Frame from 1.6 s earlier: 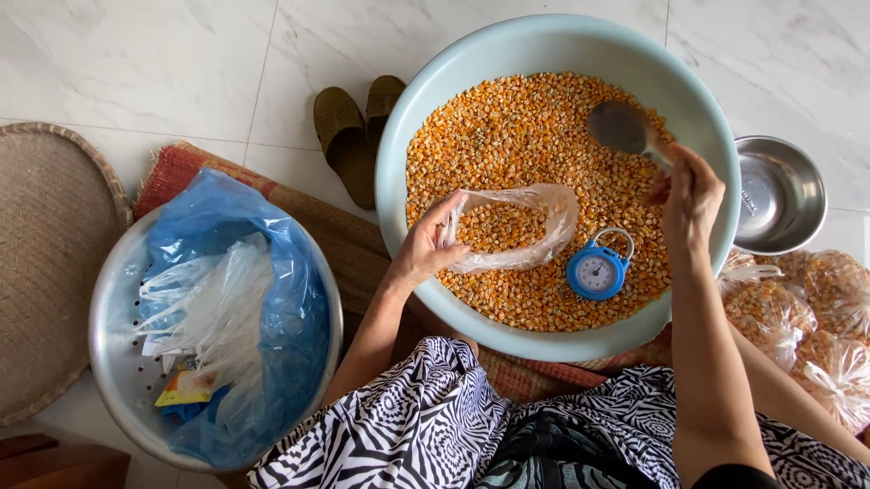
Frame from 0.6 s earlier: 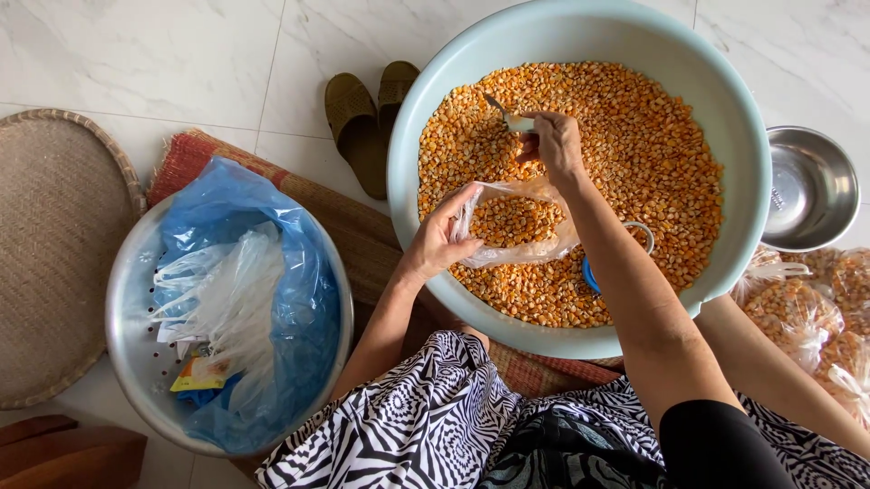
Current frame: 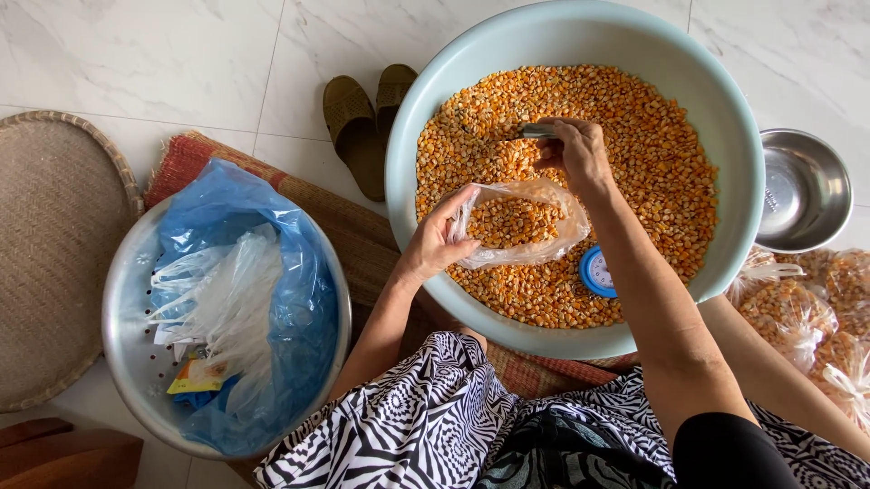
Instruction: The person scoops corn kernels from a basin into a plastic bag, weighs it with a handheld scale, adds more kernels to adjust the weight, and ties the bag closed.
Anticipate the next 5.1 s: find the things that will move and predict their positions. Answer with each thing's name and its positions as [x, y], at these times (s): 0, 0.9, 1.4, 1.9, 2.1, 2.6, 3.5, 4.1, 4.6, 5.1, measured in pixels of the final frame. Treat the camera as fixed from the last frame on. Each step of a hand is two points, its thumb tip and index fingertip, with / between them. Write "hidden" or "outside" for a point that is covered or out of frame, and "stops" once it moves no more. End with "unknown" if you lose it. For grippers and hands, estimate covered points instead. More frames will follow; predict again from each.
metal scooping spoon: [521, 132] [540, 218] [572, 207] [625, 149] [639, 111] [535, 136] [550, 171] [550, 212] [600, 170] [616, 97]
right hand: [559, 125]/[540, 120] [588, 203]/[567, 204] [626, 215]/[612, 203] [683, 163]/[666, 152] [683, 124]/[666, 112] [583, 138]/[566, 125] [625, 160]/[595, 158] [587, 210]/[570, 205] [662, 196]/[643, 183] [658, 107]/[643, 94]

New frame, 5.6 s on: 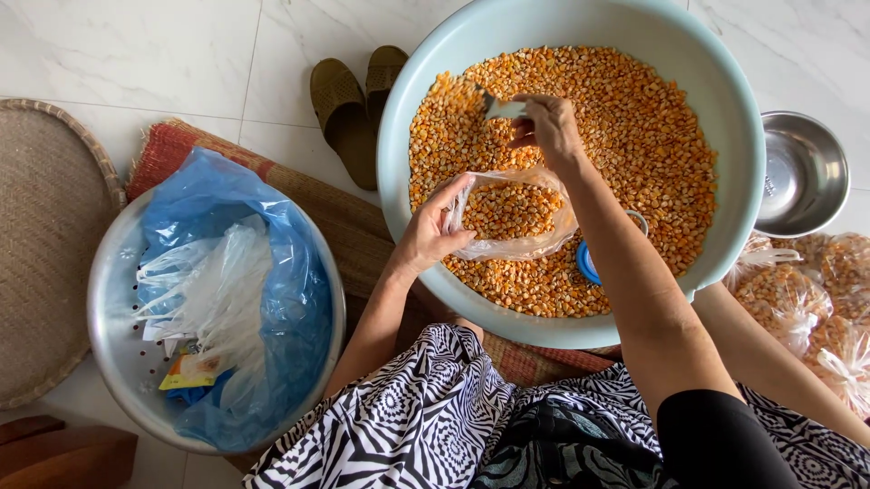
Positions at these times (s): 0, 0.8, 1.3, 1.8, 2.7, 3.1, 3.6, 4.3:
metal scooping spoon: [495, 106] [522, 133] [552, 209] [571, 202] [644, 155] stops
clear plastic bag of corn: [510, 215] [516, 215] [510, 217] [513, 220] [515, 219] [513, 218] [513, 233] [527, 224]
left hand: [468, 235]/[466, 172] [468, 234]/[465, 173] [469, 236]/[465, 174] [467, 237]/[463, 174] [466, 237]/[465, 175] [467, 239]/[463, 181] [468, 221]/[466, 220] [523, 217]/[515, 207]
right hand: [537, 102]/[518, 94] [586, 121]/[561, 118] [588, 192]/[564, 190] [618, 213]/[602, 199] [578, 182]/[590, 189] [559, 185]/[572, 182] [558, 194]/[559, 195] [621, 220]/[620, 197]

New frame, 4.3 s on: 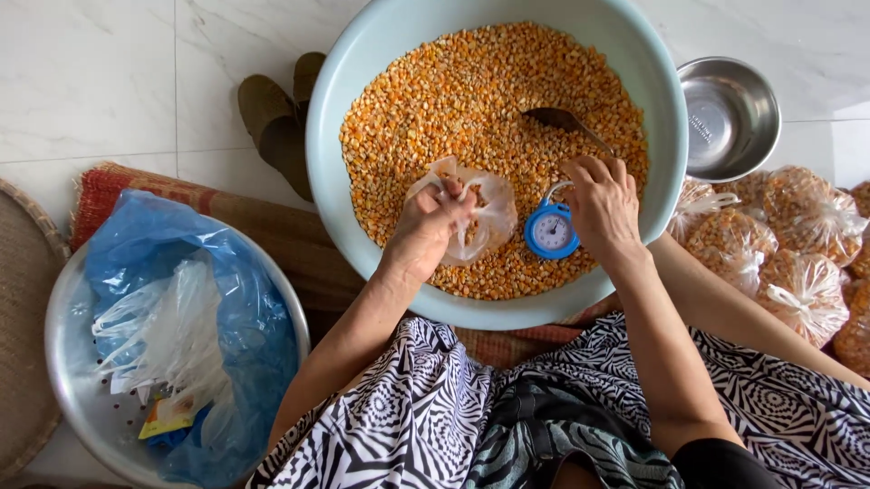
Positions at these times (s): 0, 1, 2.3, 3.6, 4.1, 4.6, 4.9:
clear plastic bag of corn: [470, 213] [462, 226] [414, 241] [444, 187] [441, 202] [453, 197] [462, 192]
blue handheld dial scale: [551, 231] [507, 175] [422, 174] [475, 77] [470, 94] [467, 98] [484, 97]
left hand: [464, 207]/[456, 198] [434, 202]/[454, 182] [405, 198]/[389, 175] [395, 184]/[390, 172] [396, 184]/[391, 172] [400, 132]/[361, 64] [496, 59]/[454, 28]
right hand: [564, 195]/[559, 172] [548, 161]/[550, 151] [435, 144]/[431, 126] [496, 3]/outside [476, 31]/[495, 5] [460, 46]/[472, 10] [487, 39]/[497, 4]

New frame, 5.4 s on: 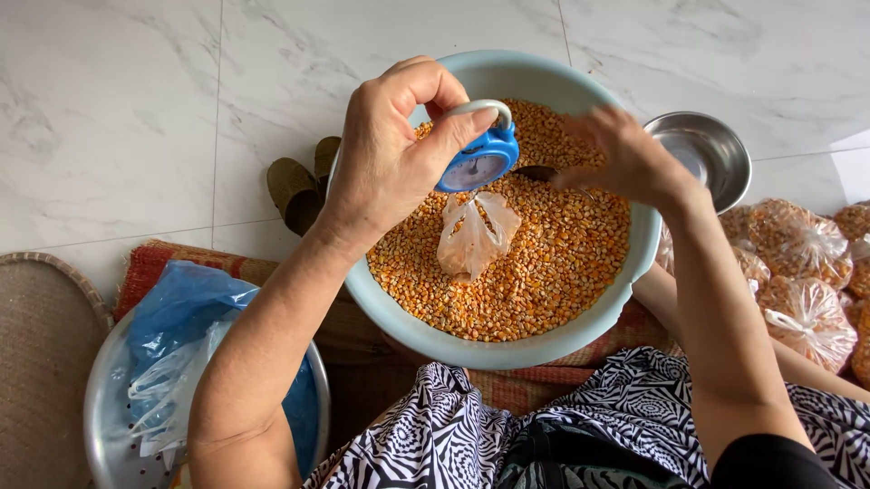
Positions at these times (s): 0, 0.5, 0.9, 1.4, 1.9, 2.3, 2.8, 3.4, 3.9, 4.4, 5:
metal scooping spoon: [544, 174] [569, 172] [553, 175] [548, 189] [520, 209] [499, 208] [504, 209] [563, 242] [520, 264] stops
clear plastic bag of corn: [477, 235] [476, 228] [465, 218] [460, 228] [454, 236] [456, 235] [455, 233] [462, 225] [473, 206] [468, 210] [469, 217]
blue handheld dial scale: [476, 162] [487, 134] [457, 144] [446, 167] [447, 168] [441, 167] [442, 164] [449, 152] [468, 112] [463, 110] [467, 136]
left hand: [489, 116]/[457, 126] [474, 88]/[441, 112] [456, 108]/[432, 120] [471, 120]/[443, 136] [480, 128]/[450, 144] [473, 123]/[445, 139] [471, 118]/[443, 136] [469, 87]/[446, 109] [481, 43]/[448, 65] [481, 36]/[459, 57] [476, 83]/[454, 103]
right hand: [561, 185]/[566, 125] [592, 163]/[593, 173] [610, 163]/[602, 174] [630, 161]/[617, 176] [588, 194]/[570, 197] [544, 194]/[528, 195] [548, 190]/[538, 191] [607, 234]/[597, 233] [541, 264]/[539, 250] [546, 259]/[551, 239] [543, 241]/[548, 226]

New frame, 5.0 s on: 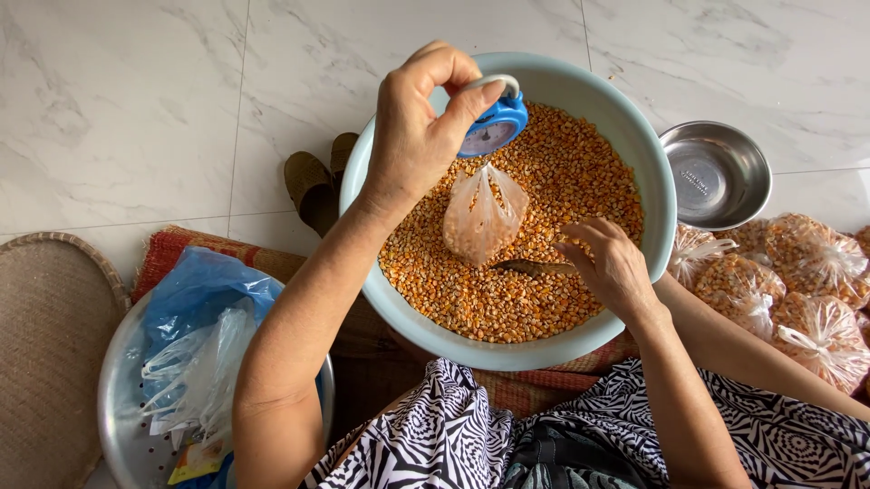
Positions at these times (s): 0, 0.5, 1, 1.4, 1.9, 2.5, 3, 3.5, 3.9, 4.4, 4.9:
clear plastic bag of corn: [484, 216] [482, 218] [487, 216] [492, 237] [498, 212] [498, 212] [487, 213] [487, 236] [479, 216] [468, 237] [473, 252]
blue handheld dial scale: [491, 128] [474, 129] [497, 136] [550, 194] [726, 144] [694, 179] [675, 184] stops
left hand: [499, 80]/[476, 99] [476, 95]/[458, 106] [474, 122]/[468, 127] [550, 156]/[542, 163] [537, 169]/[532, 144] [463, 175]/[463, 163] [462, 191]/[458, 179] [488, 224]/[468, 183] [458, 203]/[464, 209] [426, 209]/[447, 214] [467, 229]/[472, 226]
right hand: [557, 244]/[563, 229] [482, 159]/[478, 146] [538, 146]/[532, 139] [539, 237]/[537, 203] [719, 168]/[698, 165] [694, 184]/[696, 195] [678, 190]/[696, 196] [469, 183]/[466, 187] [499, 161]/[497, 166] [505, 183]/[504, 185] [455, 230]/[452, 218]

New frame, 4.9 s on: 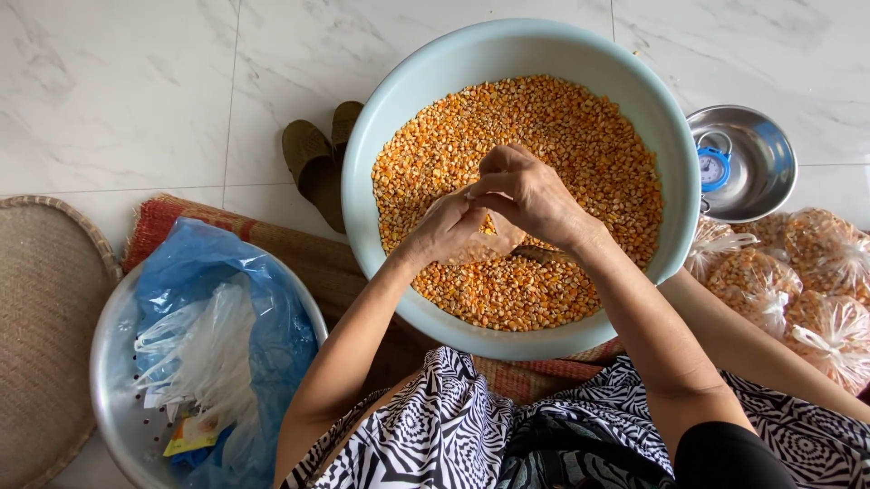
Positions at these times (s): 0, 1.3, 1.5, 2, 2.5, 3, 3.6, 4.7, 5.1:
left hand: [483, 207]/[488, 203] [476, 193]/[471, 195] [471, 189]/[459, 185] [450, 216]/[435, 219] [459, 212]/[464, 220] [479, 207]/[479, 207] [474, 209]/[472, 205] [479, 205]/[474, 198] [474, 201]/[470, 211]
right hand: [474, 207]/[471, 195] [471, 189]/[458, 174] [469, 187]/[468, 172] [517, 174]/[517, 169] [528, 199]/[529, 199] [470, 205]/[474, 188] [480, 192]/[483, 193] [486, 202]/[482, 206] [496, 198]/[486, 195]

